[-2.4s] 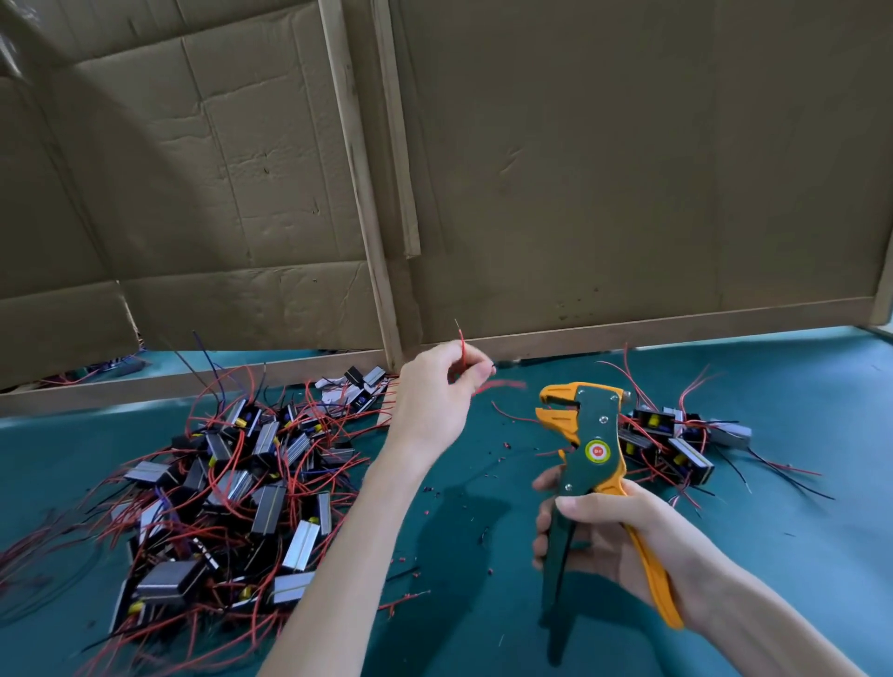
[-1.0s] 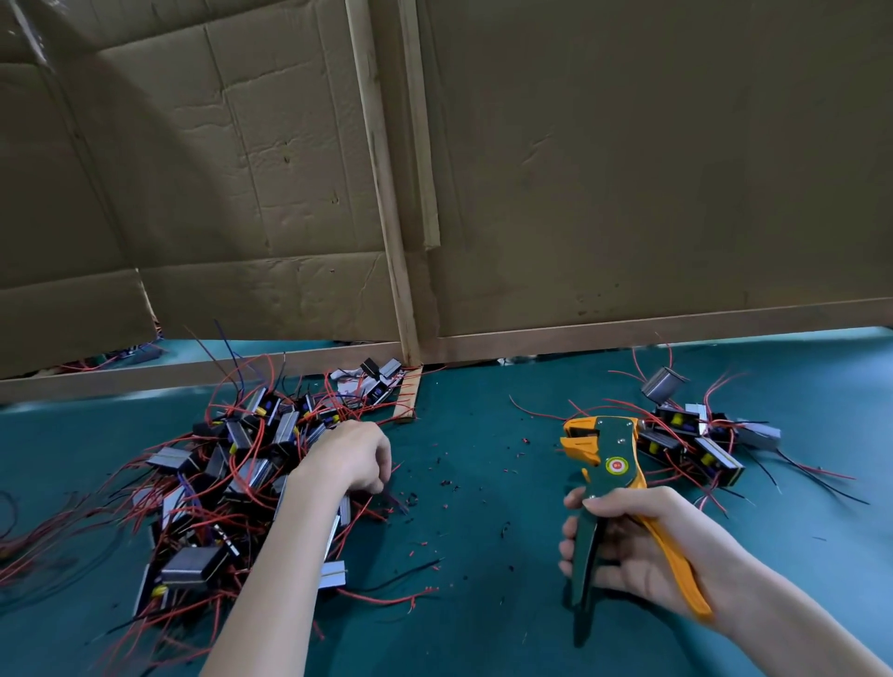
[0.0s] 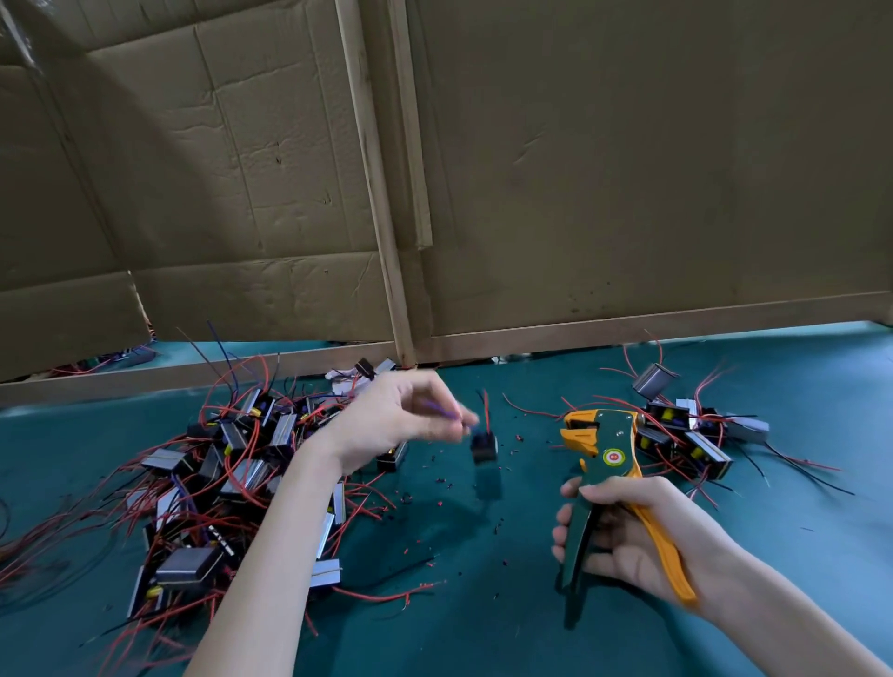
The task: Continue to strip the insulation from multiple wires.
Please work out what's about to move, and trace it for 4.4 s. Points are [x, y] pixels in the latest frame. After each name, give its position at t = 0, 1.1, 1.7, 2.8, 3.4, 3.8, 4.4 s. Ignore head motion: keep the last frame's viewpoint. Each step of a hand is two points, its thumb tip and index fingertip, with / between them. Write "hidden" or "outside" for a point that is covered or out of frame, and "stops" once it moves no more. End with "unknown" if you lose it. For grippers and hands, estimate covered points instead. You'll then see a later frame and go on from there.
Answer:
small black wired module: [483, 447] hidden [469, 451] [479, 465] [464, 451] [459, 448] [470, 433]
left hand: [460, 433]/[456, 419] [525, 438]/[524, 442] [524, 398]/[522, 405] [511, 387]/[517, 414] [525, 405]/[534, 413] [528, 411]/[532, 422] [503, 386]/[512, 394]
right hand: [581, 504]/[557, 500] [583, 499]/[563, 497] [578, 520]/[549, 497] [563, 517]/[563, 513] [560, 548]/[548, 518] [564, 560]/[564, 531] [566, 510]/[555, 490]

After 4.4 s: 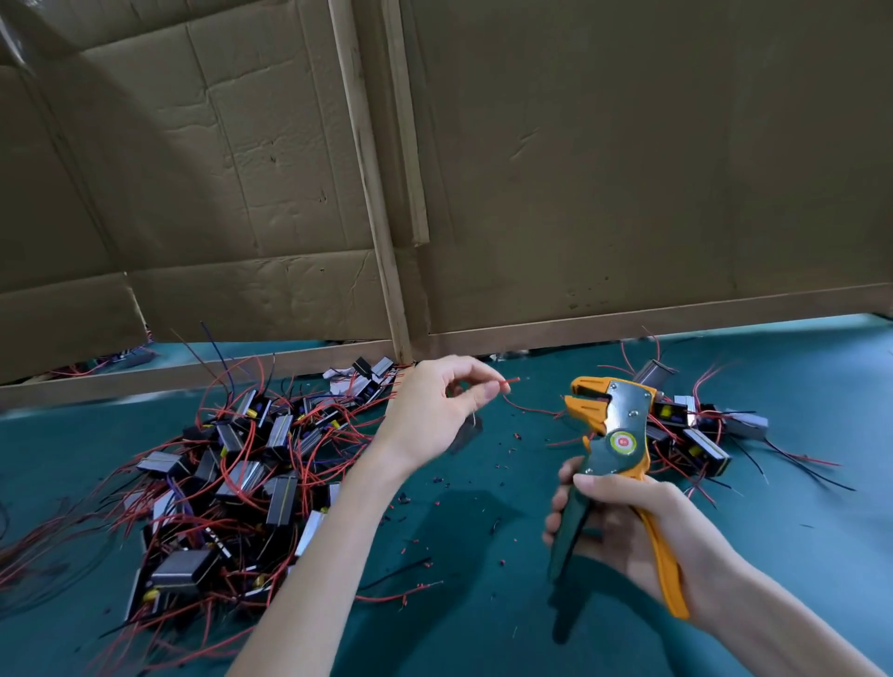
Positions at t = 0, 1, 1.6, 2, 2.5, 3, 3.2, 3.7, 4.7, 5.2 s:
green and yellow wire stripper: [619, 459] [608, 471] [605, 467] [599, 471] [595, 477] [594, 484] [602, 486] [620, 459] [605, 473] [604, 485]
small black wired module: [465, 433] [674, 393] stops
small black wired module: hidden hidden [441, 415] [445, 428] [453, 454] [452, 459] [454, 459] [463, 441] [477, 457] [471, 463]
left hand: [499, 385]/[508, 392] [412, 414]/[405, 400] [442, 364]/[428, 361] [461, 380]/[467, 376] [512, 416]/[514, 419] [517, 424]/[517, 428] [521, 422]/[519, 427] [493, 373]/[517, 407] [527, 393]/[546, 434] [517, 407]/[521, 448]
right hand: [563, 509]/[551, 489] [567, 511]/[552, 503] [573, 517]/[545, 504] [565, 529]/[537, 511] [559, 541]/[537, 527] [546, 554]/[543, 539] [543, 548]/[554, 545] [561, 509]/[551, 497] [561, 545]/[542, 520] [551, 549]/[555, 542]

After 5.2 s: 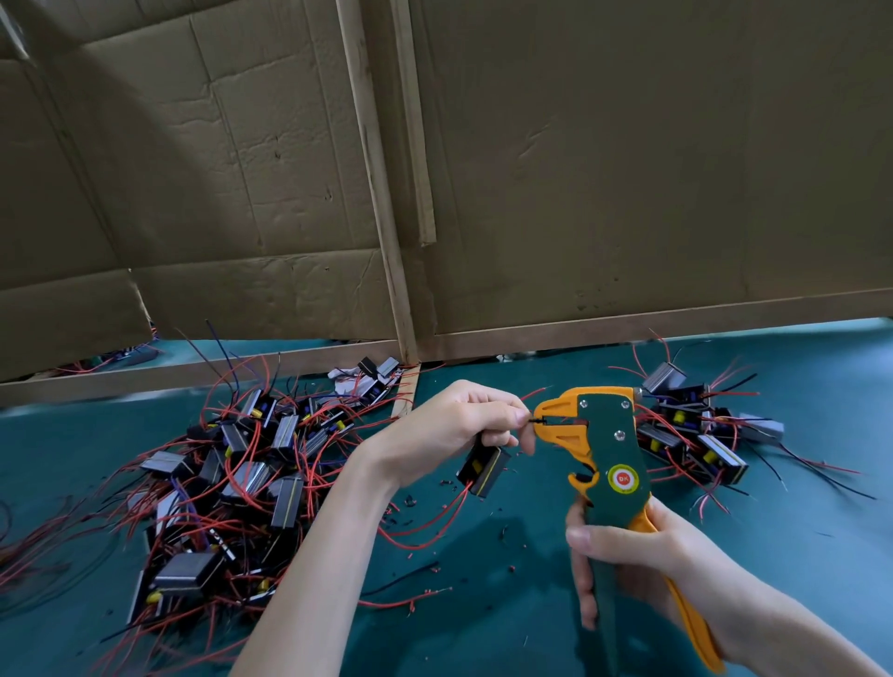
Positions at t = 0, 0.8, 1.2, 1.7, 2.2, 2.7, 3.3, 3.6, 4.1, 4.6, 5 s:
green and yellow wire stripper: [621, 493] [609, 485] [612, 488] [585, 471] [613, 475] [627, 468] [628, 469] [620, 472] [618, 474] [619, 482] [616, 491]
small black wired module: [483, 468] hidden hidden [824, 474] stops
small black wired module: hidden hidden hidden hidden hidden [468, 447] [461, 466] [488, 463] [481, 439] [491, 459] [478, 463]
left hand: [529, 410]/[533, 453] [544, 291]/[567, 295] [660, 384]/[718, 357] [335, 408]/[346, 393] [304, 338]/[301, 313] [451, 391]/[455, 396] [486, 471]/[490, 467] [509, 433]/[491, 423] [519, 395]/[524, 392] [537, 411]/[537, 420] [534, 423]/[532, 430]
right hand: [567, 558]/[569, 551] [573, 548]/[557, 538] [568, 527]/[550, 523] [551, 514]/[538, 508] [575, 520]/[559, 515] [585, 505]/[568, 500] [587, 505]/[571, 501] [575, 526]/[561, 509] [574, 538]/[555, 515] [570, 546]/[555, 525] [561, 545]/[562, 537]

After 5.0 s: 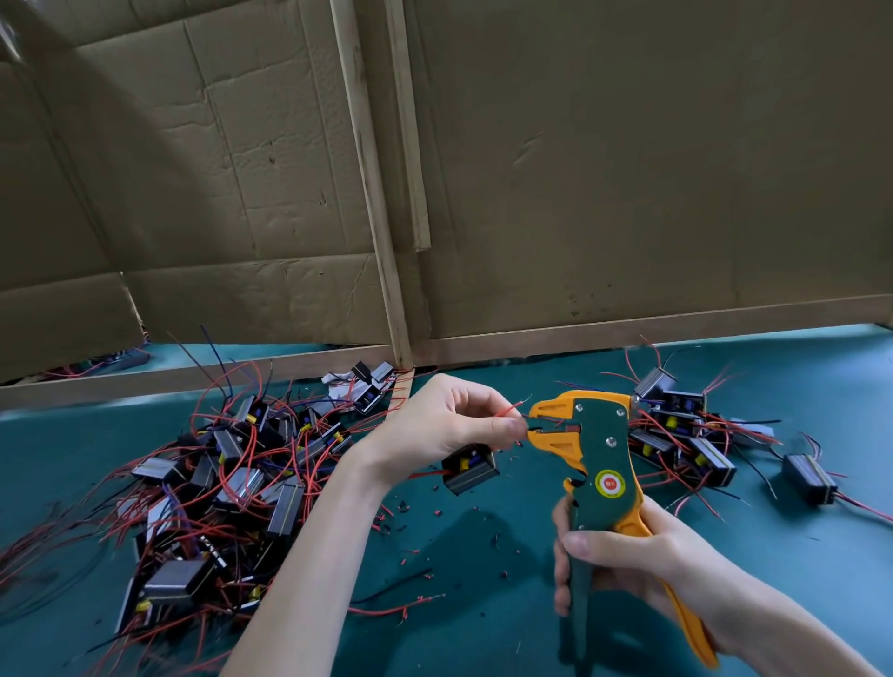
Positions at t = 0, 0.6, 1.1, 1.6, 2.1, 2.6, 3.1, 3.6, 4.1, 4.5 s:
green and yellow wire stripper: [607, 497] [626, 484] [618, 475] [621, 470] [617, 484] [617, 490] [612, 487] [598, 484] [597, 488] [595, 493]
small black wired module: [470, 469] [498, 478] [488, 451] [483, 464] [490, 443] [491, 452] [478, 459] [515, 407] [717, 406] [717, 406]
left hand: [527, 428]/[525, 436] [519, 418]/[526, 432] [502, 409]/[532, 400] [496, 436]/[507, 426] [529, 400]/[534, 414] [537, 409]/[538, 425] [531, 421]/[531, 435] [524, 368]/[533, 370] [555, 394]/[592, 372] [326, 439]/[339, 419]
right hand: [553, 551]/[554, 542] [555, 524]/[589, 555] [565, 534]/[554, 518] [573, 525]/[560, 510] [568, 543]/[557, 531] [557, 546]/[555, 537] [551, 537]/[562, 540] [572, 528]/[556, 519] stops

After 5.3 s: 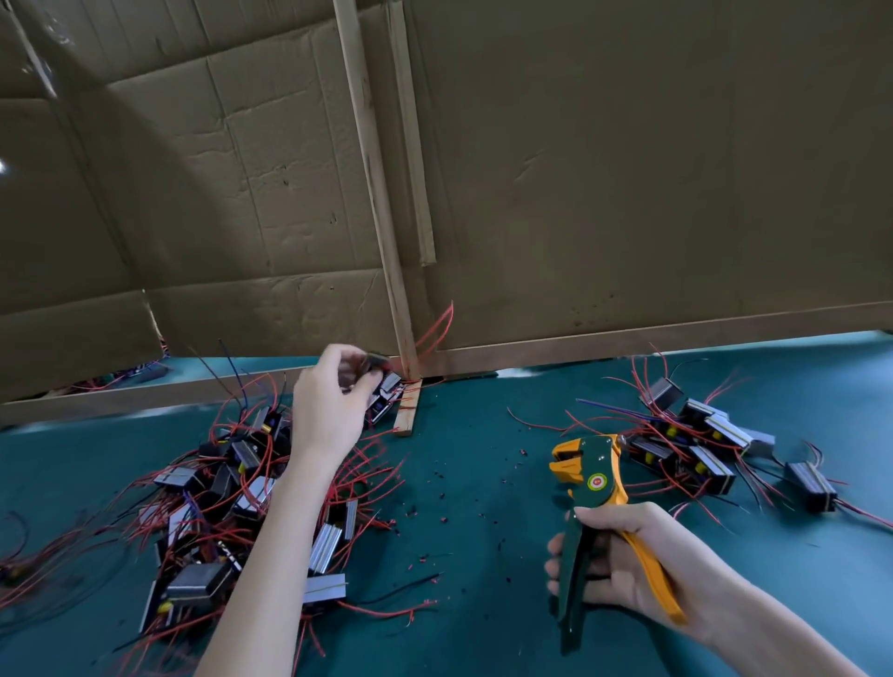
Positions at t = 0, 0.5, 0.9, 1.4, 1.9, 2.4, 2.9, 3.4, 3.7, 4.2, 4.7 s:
green and yellow wire stripper: [596, 496] [605, 488] [607, 488] [601, 487] [609, 479] [611, 490] [627, 487] [631, 472] [619, 489] [618, 500] [605, 488]
small black wired module: [367, 363] [458, 482] [461, 482] [466, 481] [491, 461] [486, 462] [495, 470] [478, 460] [477, 460] [469, 465] [447, 472]
left hand: [378, 369]/[372, 361] [468, 464]/[441, 467] [492, 479]/[489, 472] [486, 449]/[499, 450] [524, 414]/[530, 421] [537, 415]/[541, 427] [517, 402]/[545, 424] [516, 398]/[523, 407] [521, 411]/[525, 423] [522, 418]/[528, 438] [499, 426]/[504, 440]
right hand: [571, 528]/[564, 520] [581, 516]/[571, 513] [581, 516]/[571, 514] [579, 518]/[567, 510] [567, 546]/[555, 497] [564, 556]/[552, 529] [558, 532]/[582, 553] [577, 528]/[564, 503] [570, 553]/[555, 529] [568, 563]/[570, 541] [561, 552]/[538, 529]

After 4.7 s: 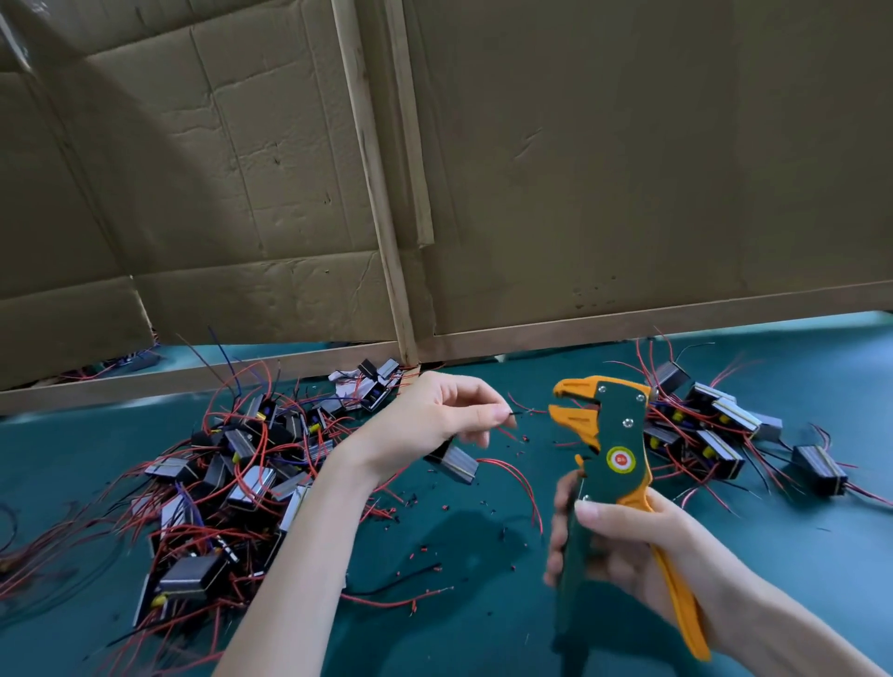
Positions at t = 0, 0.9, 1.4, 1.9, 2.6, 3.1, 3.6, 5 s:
green and yellow wire stripper: [618, 476] [627, 479] [611, 474] [660, 448] [654, 449] [641, 452] [615, 469] [636, 462]
small black wired module: [452, 461] [698, 418] [684, 434] stops
small black wired module: hidden hidden hidden [392, 396] [480, 468] [494, 461] [485, 441] [493, 428]
left hand: [504, 412]/[510, 427] [647, 409]/[664, 373] [359, 506]/[364, 491] [399, 356]/[393, 362] [456, 423]/[440, 399] [515, 455]/[514, 453] [520, 397]/[529, 392] [510, 377]/[517, 387]
right hand: [573, 543]/[546, 518] [590, 503]/[560, 502] [587, 495]/[553, 485] [627, 453]/[598, 442] [627, 453]/[586, 443] [613, 463]/[572, 454] [577, 516]/[545, 486] [576, 517]/[567, 487]

